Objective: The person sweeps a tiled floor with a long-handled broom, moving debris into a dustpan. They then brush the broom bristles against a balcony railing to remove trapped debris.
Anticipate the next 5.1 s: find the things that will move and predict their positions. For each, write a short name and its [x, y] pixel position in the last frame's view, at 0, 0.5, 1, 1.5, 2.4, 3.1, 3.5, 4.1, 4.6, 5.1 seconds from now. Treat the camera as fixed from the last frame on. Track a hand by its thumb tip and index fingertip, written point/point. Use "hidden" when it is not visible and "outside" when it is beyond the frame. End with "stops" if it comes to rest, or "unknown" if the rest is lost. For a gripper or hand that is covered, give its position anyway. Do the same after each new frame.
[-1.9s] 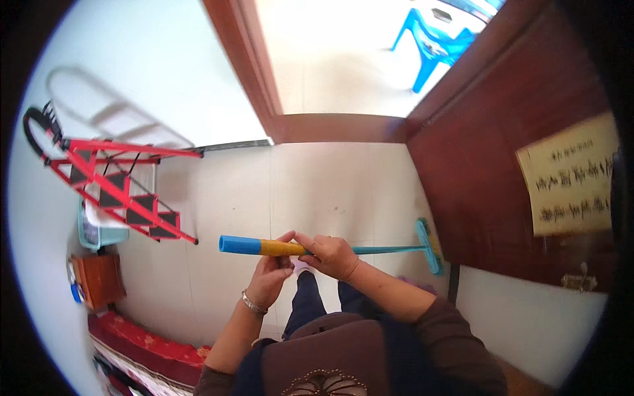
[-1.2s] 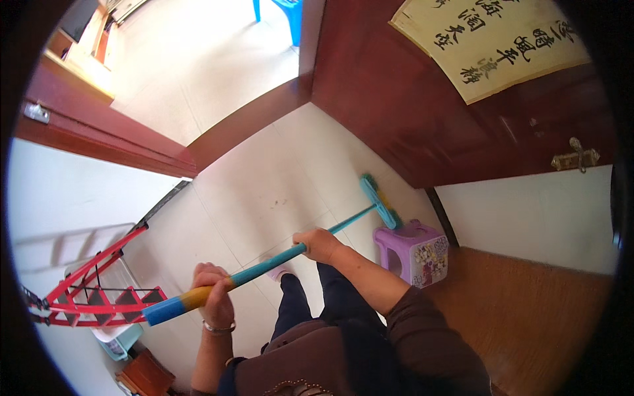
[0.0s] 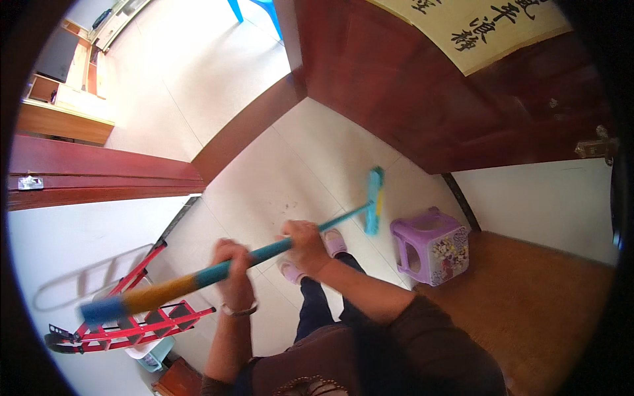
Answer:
teal long-handled broom: [297, 239] [261, 210] [270, 253] [205, 228] [272, 229] [341, 243] [313, 226] [391, 211] [374, 202] [344, 211]
small purple plastic stool: [431, 247] [431, 247] [431, 247] [431, 247] [431, 247] [431, 247] [431, 247] [431, 247] [440, 248] [425, 213]
left hand: [243, 248]/[243, 263] [187, 222]/[191, 243] [228, 251]/[226, 264] [133, 241]/[136, 258] [180, 240]/[177, 258] [298, 185]/[279, 206] [258, 213]/[256, 225] [387, 178]/[375, 193] [372, 185]/[363, 198] [339, 201]/[335, 210]
right hand: [280, 236]/[289, 235] [248, 210]/[255, 211] [282, 246]/[293, 248] [201, 219]/[209, 222] [258, 214]/[268, 219] [315, 241]/[323, 236] [291, 224]/[299, 218] [414, 256]/[422, 259] [433, 254]/[436, 257] [411, 221]/[420, 221]

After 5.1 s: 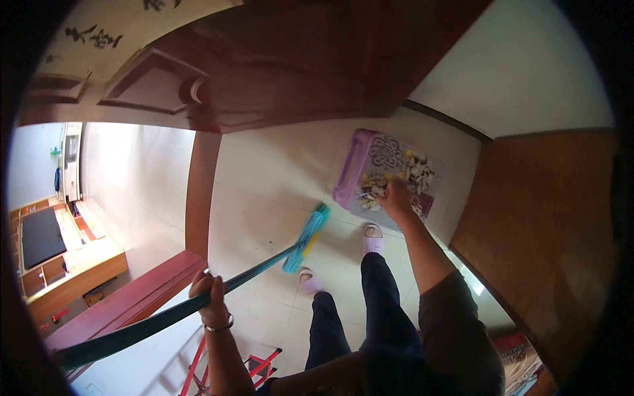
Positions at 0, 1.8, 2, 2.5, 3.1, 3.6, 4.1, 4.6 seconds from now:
teal long-handled broom: [233, 283] [392, 309] [396, 293] [357, 342] [279, 381] [375, 347] [408, 311] [384, 339]
small purple plastic stool: [388, 180] [345, 156] stops
left hand: [220, 279]/[222, 289] outside/[334, 394] [372, 376]/[363, 372] outside outside outside outside outside
right hand: [378, 199]/[388, 192] [417, 242]/[414, 240] [408, 243]/[409, 240] [359, 305]/[368, 302] [298, 346]/[299, 344] [400, 294]/[396, 293] [409, 267]/[408, 267] [394, 293]/[400, 290]

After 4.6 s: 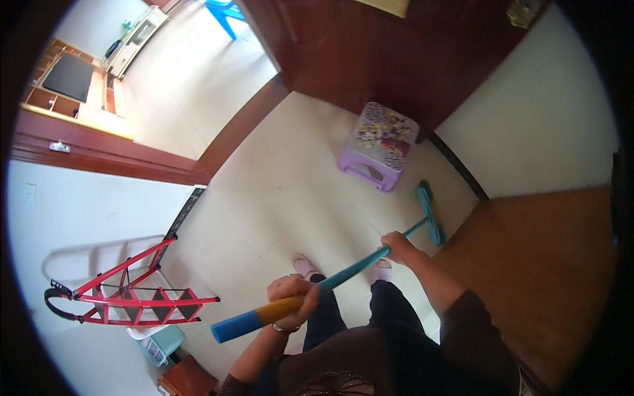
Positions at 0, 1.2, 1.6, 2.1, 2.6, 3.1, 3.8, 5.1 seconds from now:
teal long-handled broom: [367, 261] [223, 178] [233, 122] [224, 80] [229, 53] [221, 30] [212, 98] [193, 126]
left hand: [313, 287]/[304, 295] [160, 215]/[159, 222] [171, 110]/[165, 118] [185, 48]/[179, 53] [197, 19]/[193, 20] outside [188, 55]/[189, 54] [181, 74]/[184, 74]
right hand: [377, 250]/[384, 249] [257, 170]/[257, 170] [267, 138]/[268, 135] [259, 105]/[261, 103] [255, 87]/[258, 84] [241, 54]/[242, 55] [234, 129]/[234, 128] [207, 134]/[206, 136]

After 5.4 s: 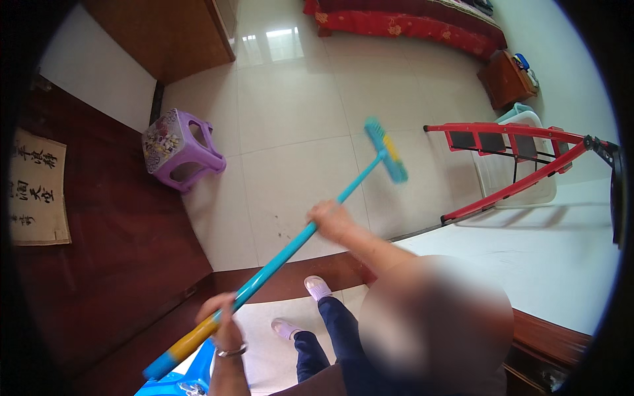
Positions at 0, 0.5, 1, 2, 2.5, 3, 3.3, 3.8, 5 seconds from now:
teal long-handled broom: [302, 238] [287, 230] [332, 250] [327, 256] [270, 313] [272, 323] [257, 363] outside outside
left hand: [230, 303]/[232, 298] [243, 285]/[245, 278] [270, 298]/[272, 292] [278, 306]/[277, 300] [210, 382]/[214, 381] [256, 370]/[251, 368] outside outside outside
right hand: [317, 222]/[315, 223] [297, 219]/[297, 219] [341, 241]/[341, 242] [337, 241]/[336, 241] [269, 311]/[273, 311] [284, 298]/[286, 296] [267, 342]/[269, 340] outside [277, 389]/[278, 389]

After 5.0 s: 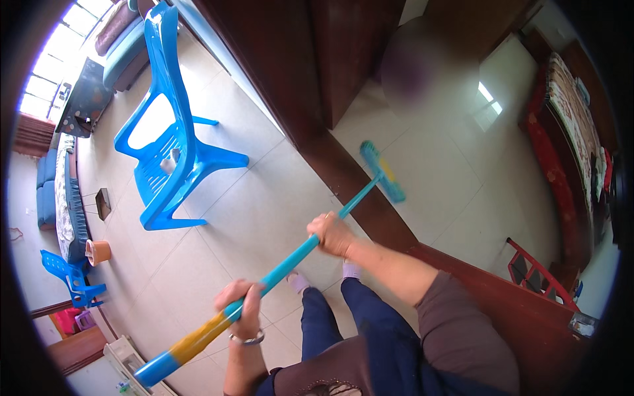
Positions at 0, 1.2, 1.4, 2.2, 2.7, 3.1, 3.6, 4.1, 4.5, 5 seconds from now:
teal long-handled broom: [302, 251] [320, 284] [283, 294] [388, 246] [302, 274] [291, 256] [246, 327] [255, 330] [236, 354] [258, 332]
left hand: [258, 285]/[258, 288] [290, 306]/[290, 305] [237, 322]/[235, 324] [370, 261]/[370, 258] [246, 311]/[246, 317] [260, 302]/[263, 300] [218, 373]/[218, 375] [226, 360]/[225, 360] [209, 392]/[205, 395] [232, 363]/[231, 360]
right hand: [314, 235]/[317, 236] [336, 265]/[340, 268] [288, 284]/[292, 285] [397, 234]/[401, 237] [295, 270]/[302, 270] [298, 243]/[300, 242] [260, 315]/[261, 312] [276, 310]/[275, 309] [254, 326]/[255, 325] [278, 304]/[280, 300]

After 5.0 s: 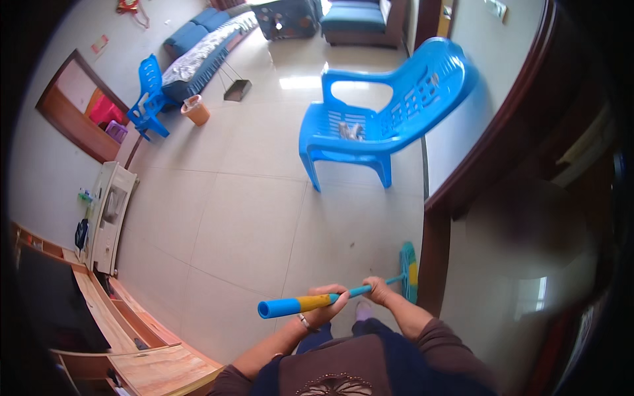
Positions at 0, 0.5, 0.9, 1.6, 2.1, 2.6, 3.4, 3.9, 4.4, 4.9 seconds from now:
teal long-handled broom: [355, 292] [295, 280] [243, 175] [197, 119] [175, 146] [167, 115] [186, 79] [194, 73] [218, 51] [229, 61]
left hand: [345, 294]/[345, 292] [268, 280]/[272, 277] [165, 258]/[173, 248] [179, 181]/[185, 178] [165, 152]/[166, 155] [173, 118]/[175, 118] [174, 94]/[182, 98] [190, 91]/[191, 92] [211, 71]/[213, 71] [224, 68]/[228, 68]
right hand: [364, 288]/[370, 287] [330, 282]/[333, 279] [256, 208]/[265, 211] [193, 113]/[197, 117] [174, 130]/[177, 130] [180, 112]/[182, 111] [192, 83]/[196, 82] [193, 82]/[197, 81] [205, 71]/[210, 70] [209, 74]/[214, 75]

